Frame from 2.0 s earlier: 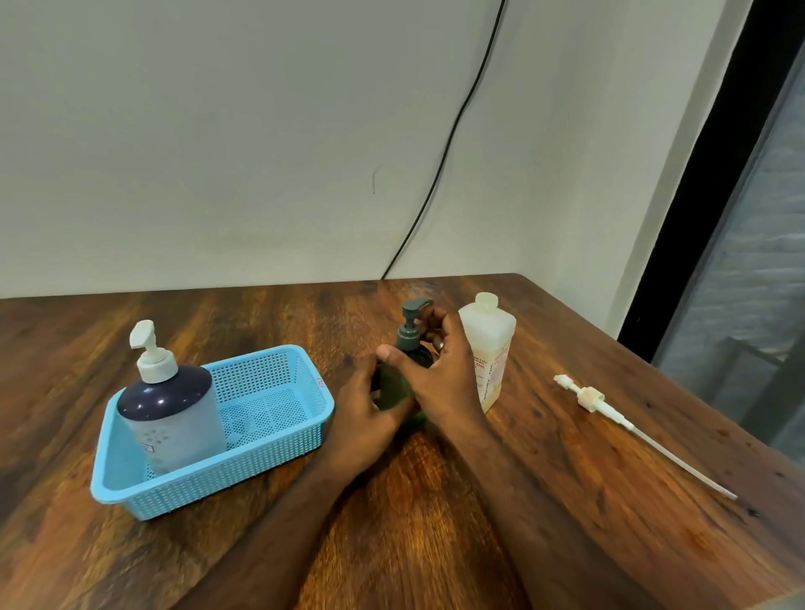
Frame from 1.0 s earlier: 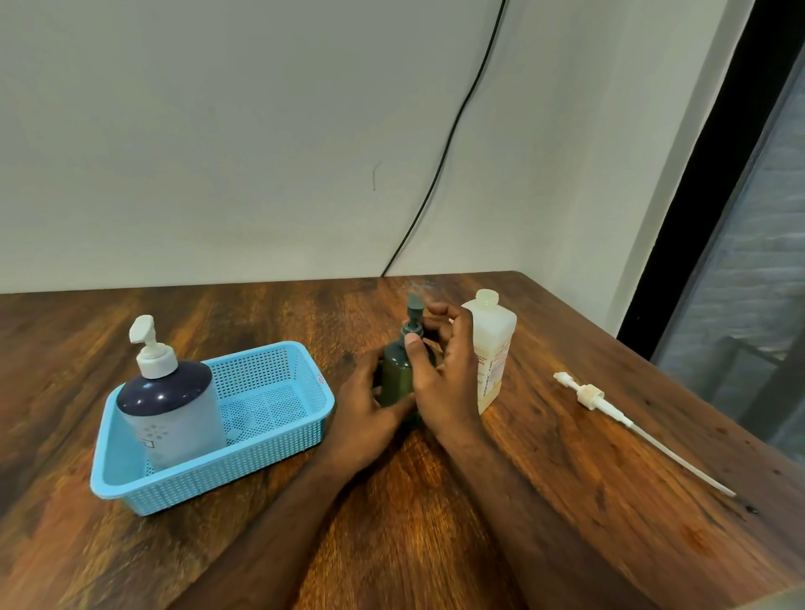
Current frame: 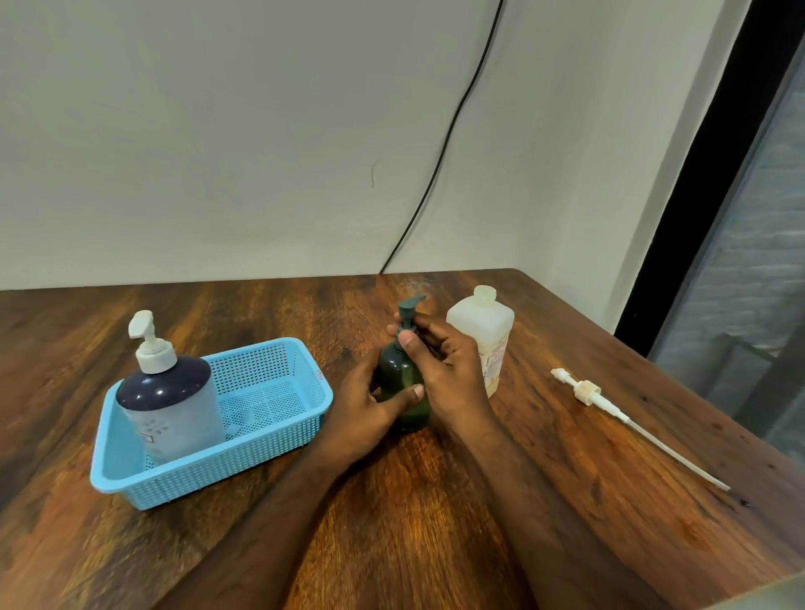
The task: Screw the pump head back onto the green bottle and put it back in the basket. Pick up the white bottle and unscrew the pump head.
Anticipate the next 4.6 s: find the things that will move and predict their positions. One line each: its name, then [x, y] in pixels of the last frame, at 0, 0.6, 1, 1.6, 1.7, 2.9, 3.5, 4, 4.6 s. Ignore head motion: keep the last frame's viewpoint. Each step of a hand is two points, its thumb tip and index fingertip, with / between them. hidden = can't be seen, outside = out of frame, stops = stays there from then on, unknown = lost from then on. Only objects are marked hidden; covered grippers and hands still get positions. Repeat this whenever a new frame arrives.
green bottle: [402, 381] [404, 384] [405, 385] [414, 386] [413, 384] [360, 331] [276, 368] [273, 376] [274, 377]
dark green pump head: [407, 316] [415, 319] [413, 319] [424, 319] [423, 320] [376, 271] [282, 311] [269, 314] [268, 315]
left hand: [419, 387]/[406, 348] [419, 390]/[396, 348] [422, 381]/[395, 342] [423, 383]/[411, 339] [424, 382]/[411, 335] [236, 397]/[217, 422] [98, 357]/[105, 393] [94, 366]/[101, 403] [95, 361]/[105, 396]
right hand: [403, 329]/[399, 312] [409, 327]/[400, 313] [402, 336]/[404, 316] [410, 331]/[403, 320] [409, 330]/[404, 320] [320, 335]/[364, 279] [243, 384]/[266, 326] [249, 394]/[269, 326] [134, 427]/[189, 344]

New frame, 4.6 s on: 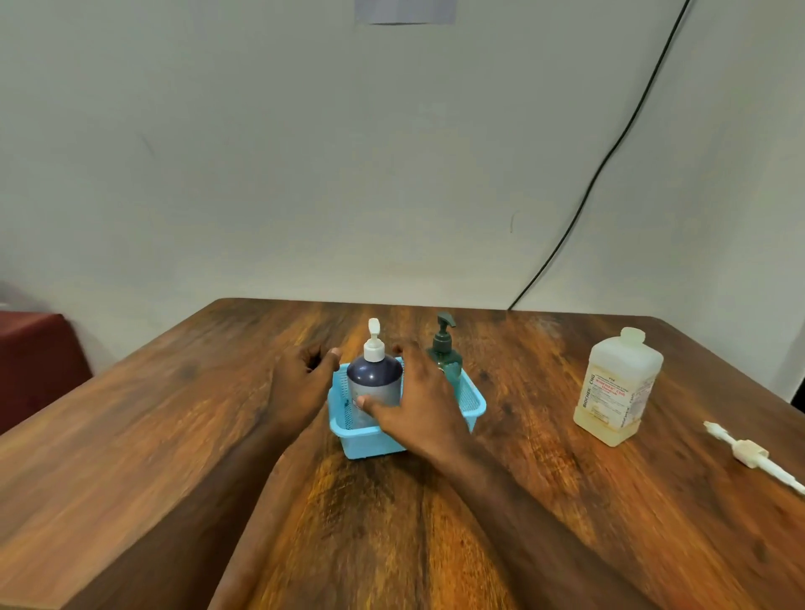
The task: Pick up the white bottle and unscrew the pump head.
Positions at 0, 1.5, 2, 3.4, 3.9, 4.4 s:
white bottle with purple top: [375, 387] [550, 411] [553, 407] [556, 419] stops
white pump head: [374, 341] [560, 349] [566, 347] [567, 352] [571, 350] [572, 348]
left hand: [333, 349]/[338, 373] [573, 396]/[553, 357] [573, 404]/[547, 355] [566, 409]/[551, 378] stops
right hand: [357, 397]/[391, 346] [585, 375]/[566, 364] [544, 353]/[556, 345] [577, 359]/[590, 331] [556, 360]/[598, 333] [559, 357]/[604, 336]

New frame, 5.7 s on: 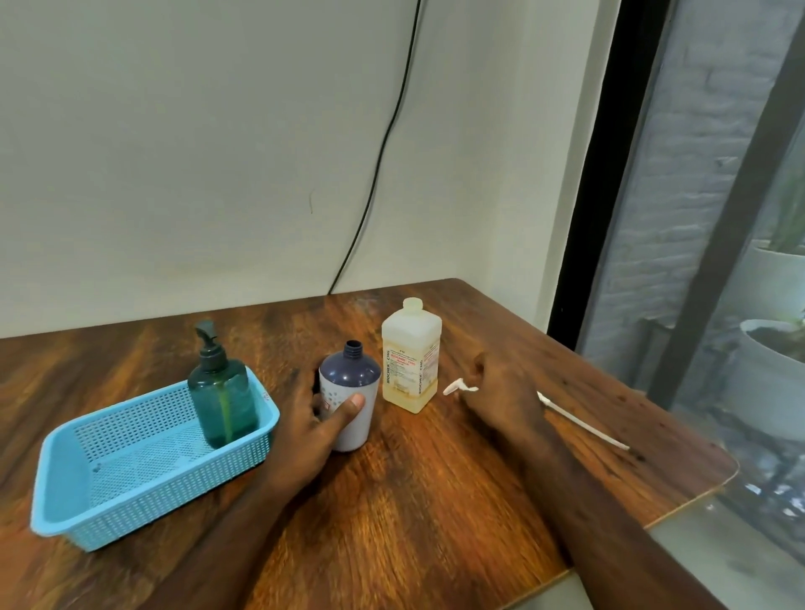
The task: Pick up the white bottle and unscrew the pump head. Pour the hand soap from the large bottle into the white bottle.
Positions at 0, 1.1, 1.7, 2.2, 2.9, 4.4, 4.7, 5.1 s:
large translucent soap bottle: [411, 356] [420, 337] [414, 341] [410, 337] [411, 338] [414, 330] [415, 328] [419, 325]
right hand: [457, 386]/[469, 369] [402, 361]/[432, 305] [404, 369]/[421, 313] [403, 361]/[419, 309] [401, 362]/[415, 310] [407, 353]/[415, 303] stops

